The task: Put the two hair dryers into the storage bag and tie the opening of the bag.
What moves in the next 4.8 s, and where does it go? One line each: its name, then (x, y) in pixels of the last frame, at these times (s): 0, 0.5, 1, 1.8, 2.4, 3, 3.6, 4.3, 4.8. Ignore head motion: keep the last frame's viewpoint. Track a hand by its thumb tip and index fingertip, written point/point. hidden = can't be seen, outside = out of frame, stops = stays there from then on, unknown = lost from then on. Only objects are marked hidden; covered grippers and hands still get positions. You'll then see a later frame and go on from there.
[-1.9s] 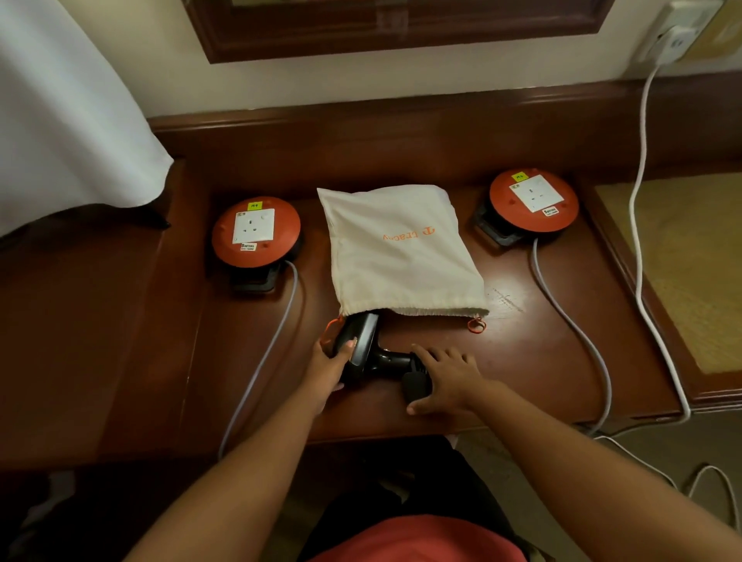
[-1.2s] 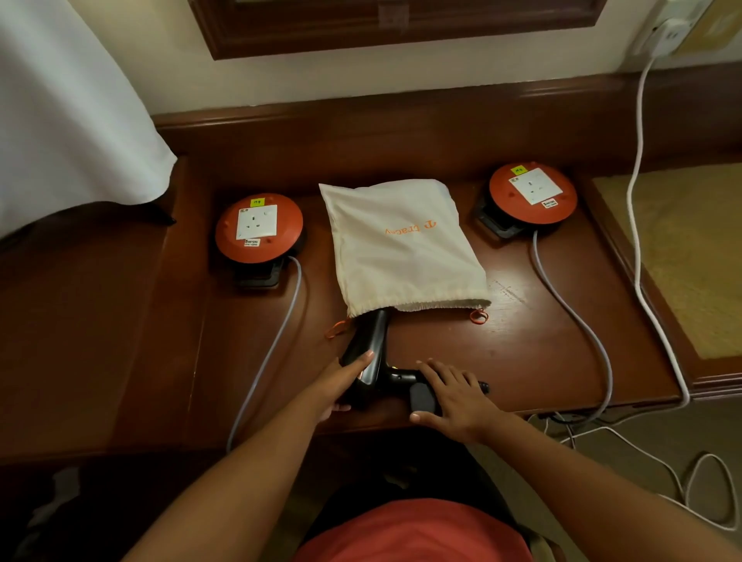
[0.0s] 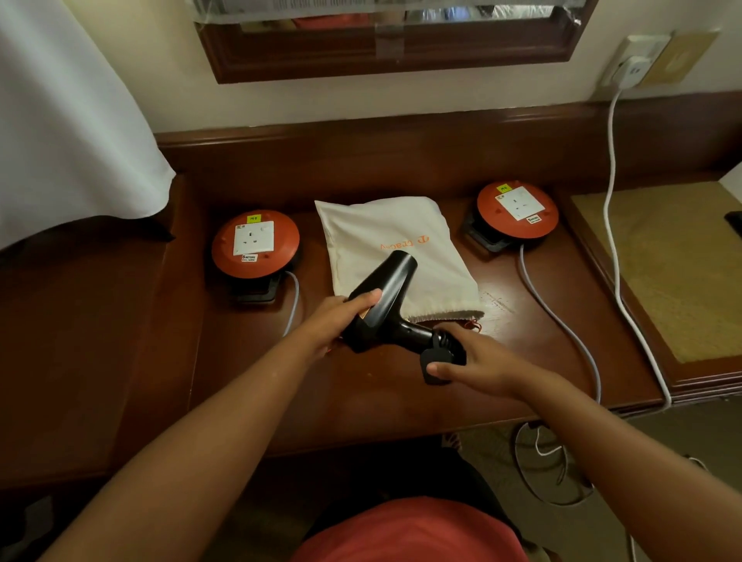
black hair dryer: (392, 314) (422, 272) (437, 267) (418, 343) (395, 305) (405, 295) (384, 309) (392, 317) hidden
left hand: (380, 293)/(373, 311) (373, 261)/(383, 269) (380, 306)/(376, 303) (387, 266)/(388, 273) (355, 284)/(359, 282) (359, 309)/(361, 308) (349, 320)/(352, 319) (350, 339)/(353, 335) (351, 341)/(347, 327)
right hand: (427, 366)/(429, 332) (461, 316)/(462, 285) (478, 299)/(478, 273) (473, 362)/(458, 345) (424, 326)/(430, 296) (393, 298)/(423, 288) (362, 309)/(393, 307) (389, 319)/(395, 317) (385, 333)/(390, 322)

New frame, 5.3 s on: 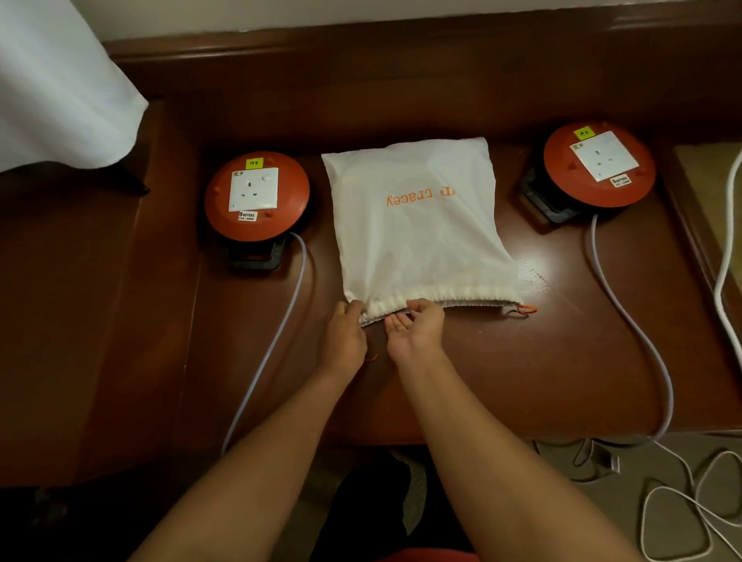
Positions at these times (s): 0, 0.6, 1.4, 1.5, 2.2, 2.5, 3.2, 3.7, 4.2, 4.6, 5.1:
white storage bag with orange drawstrings: (417, 227) (416, 226) (425, 224) (428, 226) (433, 231) (436, 245) (435, 246) (433, 247) (434, 246) (431, 245) (428, 244)
left hand: (351, 327)/(362, 308) (349, 336)/(360, 312) (345, 323)/(347, 326) (337, 320)/(342, 325) (314, 333)/(315, 335) (288, 344)/(288, 343) (383, 350)/(377, 338) (372, 342)/(368, 346) (350, 340)/(357, 353) (323, 344)/(333, 351) (389, 348)/(380, 330)
right hand: (401, 306)/(396, 303) (451, 322)/(444, 311) (524, 304)/(522, 300) (552, 301)/(543, 286) (604, 305)/(610, 276) (630, 317)/(629, 291) (534, 330)/(527, 306) (535, 319)/(532, 326) (550, 318)/(546, 323) (576, 339)/(564, 336) (504, 336)/(505, 326)

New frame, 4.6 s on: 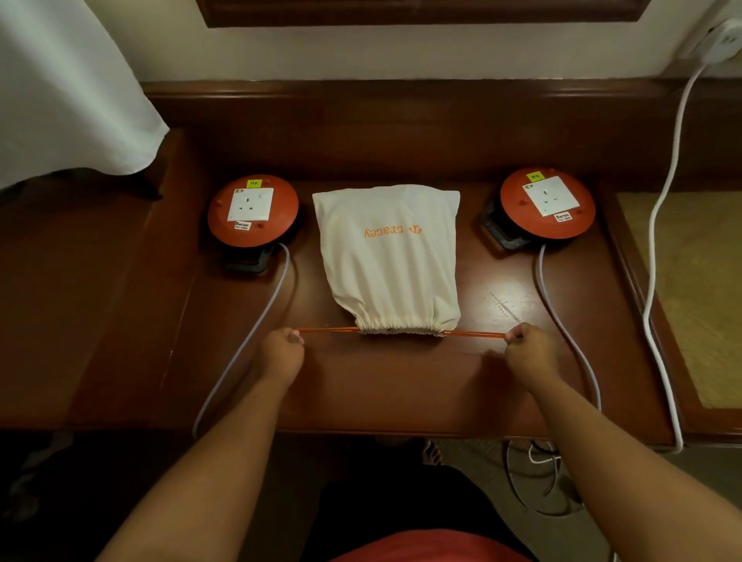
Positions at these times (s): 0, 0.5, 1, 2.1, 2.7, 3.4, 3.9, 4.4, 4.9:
white storage bag with orange drawstrings: (392, 257) (391, 258) (390, 258) (390, 263) (388, 262) (386, 263) (388, 273) stops
left hand: (292, 336)/(302, 344) (351, 346)/(346, 330) (353, 334)/(350, 342) (357, 346)/(351, 317) (366, 339)/(367, 333) (338, 340)/(336, 341) (354, 358)/(349, 351) (364, 346)/(365, 354) (365, 342)/(368, 347)
right hand: (515, 347)/(504, 344) (452, 342)/(455, 334) (448, 338)/(448, 346) (428, 355)/(434, 345) (432, 346)/(431, 348) (465, 348)/(458, 347) (447, 361)/(447, 349) (430, 356)/(432, 359) (426, 342)/(430, 347)

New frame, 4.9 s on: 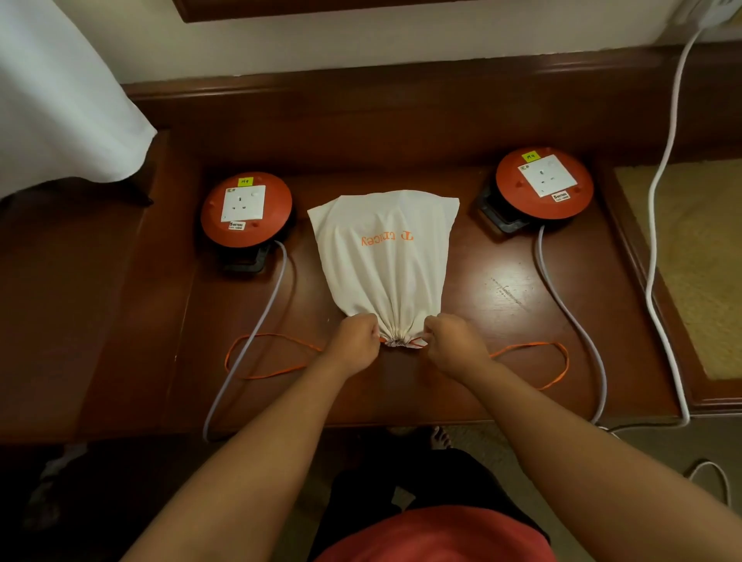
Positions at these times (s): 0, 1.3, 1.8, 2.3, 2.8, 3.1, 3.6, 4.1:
left hand: (368, 336)/(371, 340) (372, 371)/(377, 375) (343, 330)/(354, 327) (363, 254)/(376, 251) (369, 173)/(377, 189) (373, 149)/(368, 164) (334, 236)/(314, 241) (336, 228)/(335, 240)
right hand: (430, 332)/(433, 337) (433, 360)/(424, 379) (480, 318)/(461, 324) (467, 227)/(441, 240) (415, 161)/(406, 184) (408, 139)/(413, 152) (448, 230)/(442, 242) (406, 217)/(426, 218)

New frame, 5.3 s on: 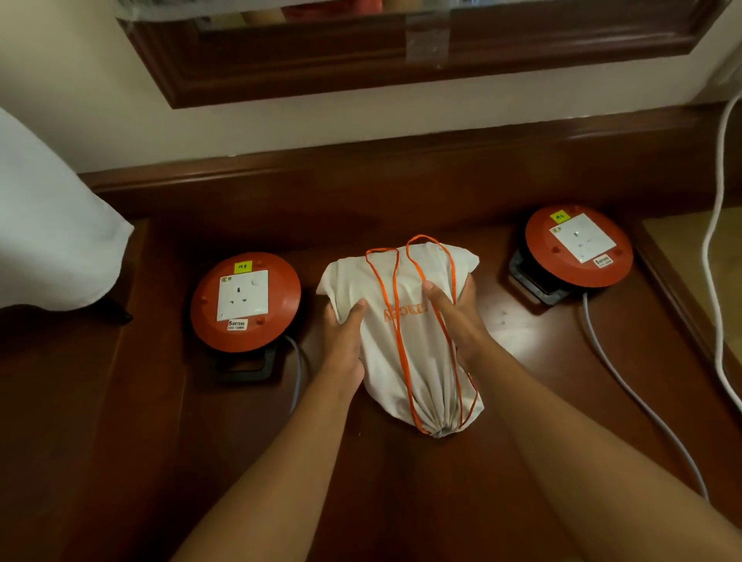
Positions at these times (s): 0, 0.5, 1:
white storage bag with orange drawstrings: (405, 331) (411, 287) (410, 289)
left hand: (367, 301)/(347, 289) (379, 266)/(358, 258) (374, 267)/(347, 258)
right hand: (426, 280)/(455, 264) (423, 235)/(448, 225) (428, 246)/(445, 238)

